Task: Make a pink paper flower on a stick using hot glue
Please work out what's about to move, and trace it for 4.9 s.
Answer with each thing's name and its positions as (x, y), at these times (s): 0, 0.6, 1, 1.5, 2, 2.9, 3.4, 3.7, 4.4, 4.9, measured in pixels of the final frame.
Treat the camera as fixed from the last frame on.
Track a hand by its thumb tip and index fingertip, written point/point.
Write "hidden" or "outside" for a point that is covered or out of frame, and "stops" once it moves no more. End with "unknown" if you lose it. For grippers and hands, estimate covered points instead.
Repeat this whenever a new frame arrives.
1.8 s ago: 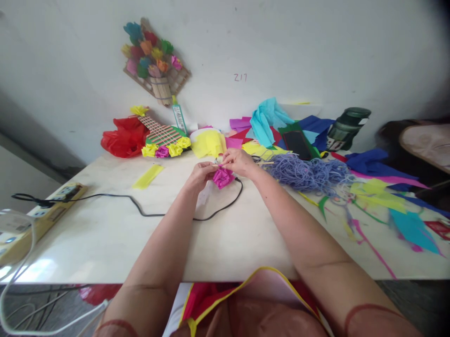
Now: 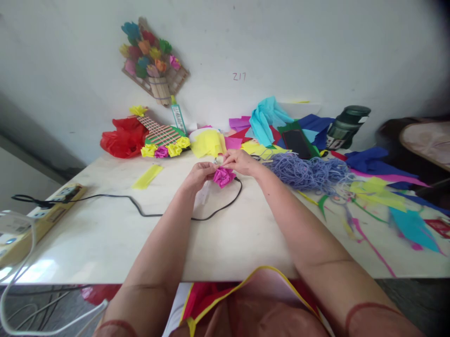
pink paper flower: (224, 177) (223, 176) (223, 177) (224, 176) (223, 175) (223, 172) (222, 173) (222, 174) (222, 168) (222, 166)
left hand: (221, 168)/(217, 170) (220, 169)/(217, 171) (220, 171)/(217, 172) (220, 170)/(218, 171) (219, 169)/(217, 170) (220, 166)/(217, 169) (219, 169)/(216, 171) (218, 170)/(217, 171) (214, 156)/(218, 161) (225, 171)/(219, 155)
right hand: (223, 167)/(221, 170) (223, 166)/(221, 169) (224, 169)/(220, 171) (225, 168)/(221, 170) (224, 167)/(220, 168) (225, 164)/(220, 166) (226, 166)/(219, 167) (226, 167)/(219, 169) (227, 162)/(222, 162) (228, 159)/(221, 158)

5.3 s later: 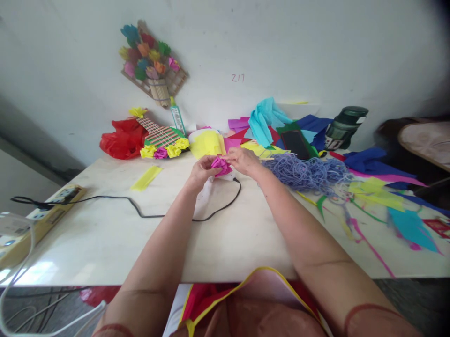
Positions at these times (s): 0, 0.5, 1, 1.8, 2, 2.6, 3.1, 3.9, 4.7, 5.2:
pink paper flower: (221, 167) (220, 165) (218, 162) (216, 161) (217, 160) (215, 161) stops
thin wooden stick: (233, 158) (235, 159) (235, 158) (234, 158) (234, 157) (235, 156) (236, 157) (237, 156) (241, 167) (242, 164)
left hand: (224, 170)/(219, 160) (223, 168)/(217, 159) (222, 166)/(215, 157) (221, 165)/(214, 156) (221, 165)/(214, 155) (220, 164)/(212, 153) (215, 163)/(206, 149) (214, 163)/(206, 149) (213, 163)/(206, 152) (215, 163)/(207, 159)
right hand: (227, 160)/(222, 162) (224, 158)/(221, 160) (223, 156)/(221, 157) (225, 156)/(223, 157) (226, 157)/(225, 158) (228, 157)/(230, 162) (228, 155)/(236, 162) (232, 155)/(234, 159) (240, 168)/(237, 169) (240, 164)/(239, 164)

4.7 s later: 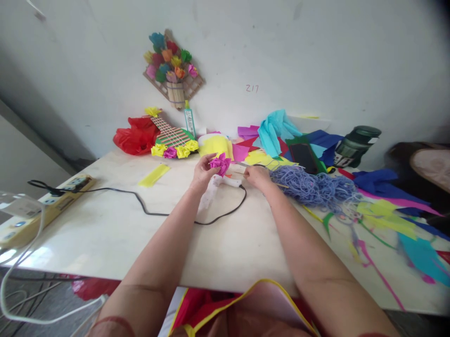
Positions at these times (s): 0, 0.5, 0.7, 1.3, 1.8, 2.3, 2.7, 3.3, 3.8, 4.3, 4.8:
pink paper flower: (220, 165) (223, 165) (224, 165) (230, 170) (233, 171) (228, 181) (226, 183) (222, 180) (221, 178) (224, 179) (225, 179)
thin wooden stick: (247, 174) (249, 171) (249, 163) (243, 158) (245, 159) (241, 167) stops
left hand: (222, 168)/(216, 156) (225, 168)/(216, 163) (226, 169)/(217, 163) (233, 174)/(224, 162) (226, 164)/(228, 162) (227, 168)/(222, 175) (227, 172)/(223, 176) (221, 169)/(220, 173) (221, 167)/(220, 172) (221, 170)/(223, 173) (225, 170)/(225, 173)
right hand: (247, 176)/(244, 176) (247, 171)/(246, 171) (246, 161)/(245, 164) (234, 161)/(239, 164) (237, 162)/(245, 166) (229, 170)/(233, 173) (227, 171)/(229, 175) (232, 174)/(228, 174) (229, 162)/(233, 169) (228, 166)/(223, 165) (229, 168)/(223, 165)

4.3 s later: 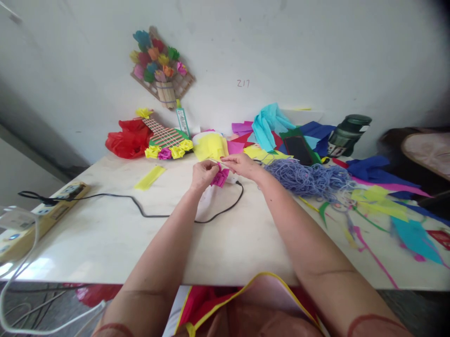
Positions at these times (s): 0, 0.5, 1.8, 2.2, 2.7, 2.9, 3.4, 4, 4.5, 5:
right hand: (223, 163)/(218, 162) (224, 165)/(218, 163) (221, 168)/(217, 165) (221, 168)/(217, 167) (224, 167)/(218, 167) (223, 166)/(218, 167) (223, 164)/(223, 168) (223, 166)/(225, 172) (223, 167)/(221, 169) (224, 168)/(221, 170)

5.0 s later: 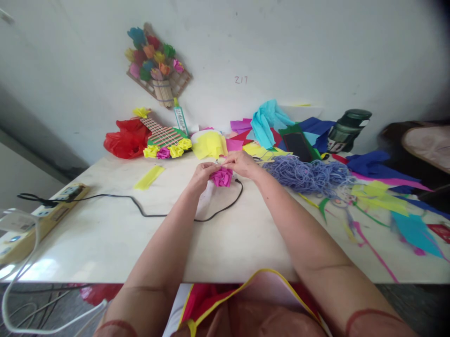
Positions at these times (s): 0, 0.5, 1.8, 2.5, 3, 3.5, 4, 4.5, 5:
left hand: (222, 168)/(220, 171) (221, 168)/(219, 171) (222, 169)/(219, 172) (222, 170)/(219, 173) (222, 164)/(221, 169) (228, 172)/(222, 165) (227, 171)/(220, 158) (229, 173)/(222, 159) (230, 174)/(226, 162)
right hand: (223, 166)/(220, 168) (223, 167)/(221, 168) (226, 171)/(222, 171) (224, 170)/(223, 173) (224, 167)/(230, 172) (225, 161)/(228, 166) (225, 159)/(224, 163) (226, 162)/(225, 165) (228, 163)/(226, 165)

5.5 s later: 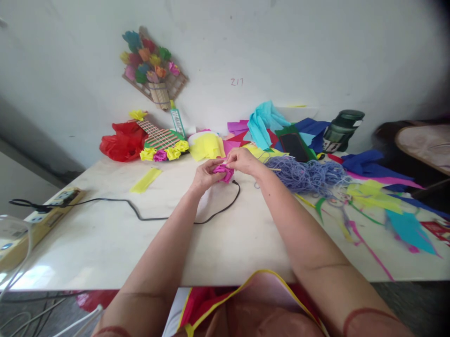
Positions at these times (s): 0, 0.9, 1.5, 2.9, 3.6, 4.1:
left hand: (228, 175)/(224, 163) (220, 164)/(221, 168) (220, 164)/(217, 173) (219, 164)/(217, 171) (223, 172)/(218, 164) (223, 172)/(218, 164)

